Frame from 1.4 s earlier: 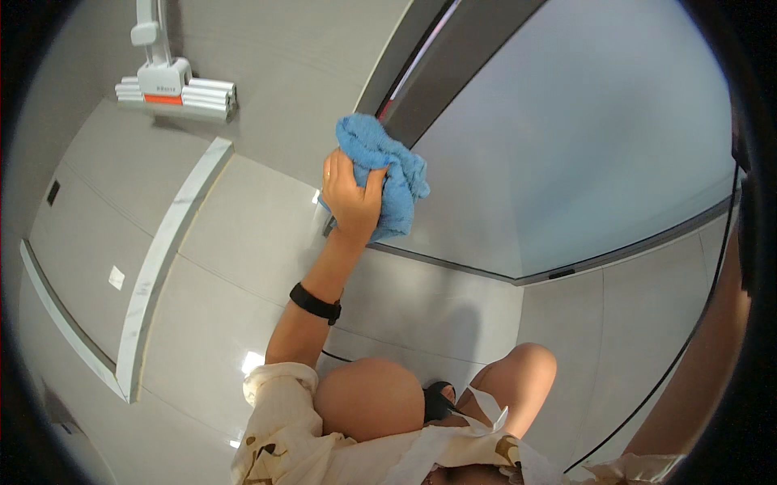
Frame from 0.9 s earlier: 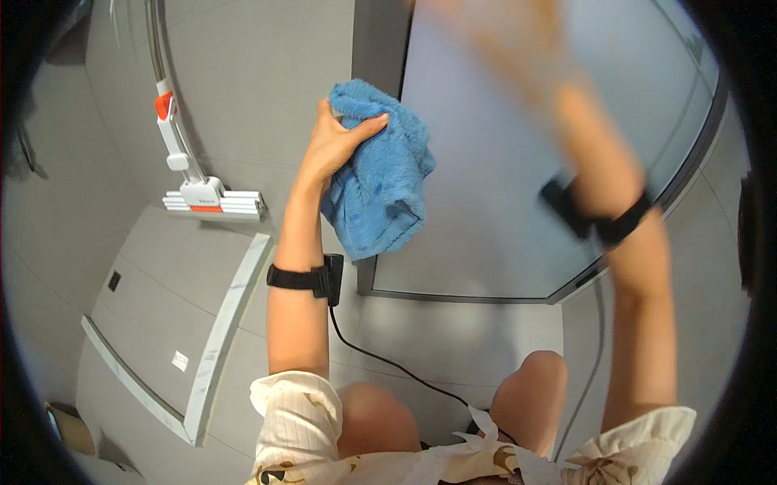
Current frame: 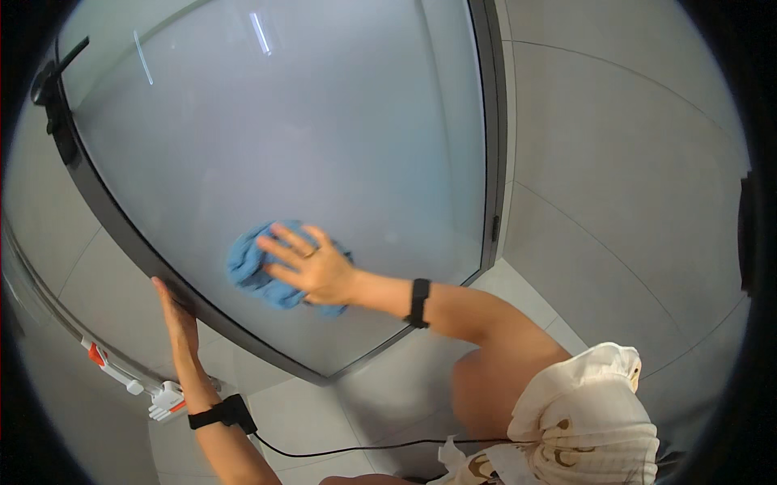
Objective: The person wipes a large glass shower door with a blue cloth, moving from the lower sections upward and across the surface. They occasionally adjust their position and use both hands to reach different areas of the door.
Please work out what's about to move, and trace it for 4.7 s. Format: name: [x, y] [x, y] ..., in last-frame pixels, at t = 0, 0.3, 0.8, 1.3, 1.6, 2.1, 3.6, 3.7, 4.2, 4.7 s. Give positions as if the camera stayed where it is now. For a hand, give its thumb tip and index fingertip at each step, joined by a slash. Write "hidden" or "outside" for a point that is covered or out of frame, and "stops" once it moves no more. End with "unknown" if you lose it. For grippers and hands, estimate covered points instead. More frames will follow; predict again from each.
blue cloth: [282, 267] [391, 190] [458, 71] [452, 136] [459, 184] [450, 260] [256, 180] [240, 254] [311, 88] [461, 53]
left hand: [149, 280]/[171, 266] [153, 279]/[163, 276] [144, 295]/[148, 290] [137, 290]/[136, 294] [124, 298]/[125, 301] [119, 298]/[120, 296] [190, 316]/[186, 312] [199, 319]/[195, 307] [175, 337]/[178, 326] [161, 336]/[163, 324]
right hand: [292, 280]/[272, 268] [393, 208]/[396, 175] [467, 33]/[496, 21] [456, 111]/[491, 88] [441, 187]/[476, 166] [451, 252]/[465, 251] [267, 217]/[242, 180] [263, 268]/[234, 275] [294, 83]/[276, 31] [449, 40]/[479, 32]

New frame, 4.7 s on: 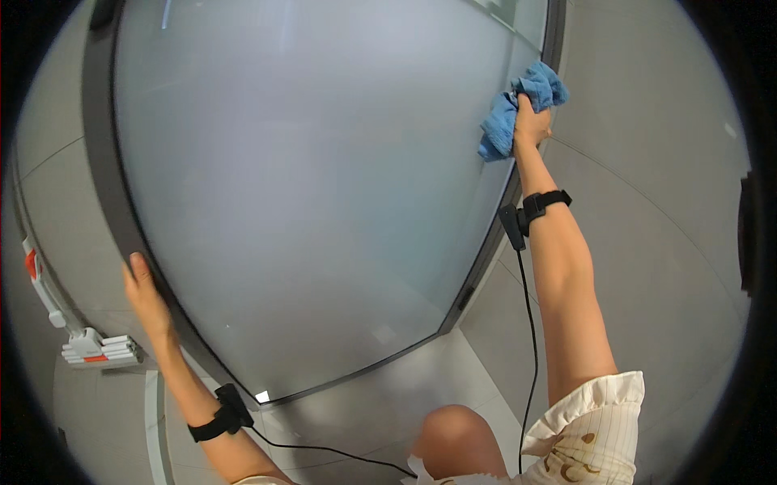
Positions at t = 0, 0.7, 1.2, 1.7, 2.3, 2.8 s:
blue cloth: [518, 107] [356, 68] [421, 113] [513, 176] [372, 182] [308, 221]
left hand: [132, 255]/[133, 247] [207, 235]/[192, 232] [169, 253]/[175, 244] [137, 253]/[140, 249] [149, 224]/[152, 221] [137, 238]/[160, 216]
right hand: [516, 94]/[535, 96] [335, 42]/outside [414, 126]/[423, 91] [514, 167]/[532, 167] [345, 199]/[378, 156] [322, 243]/[310, 224]

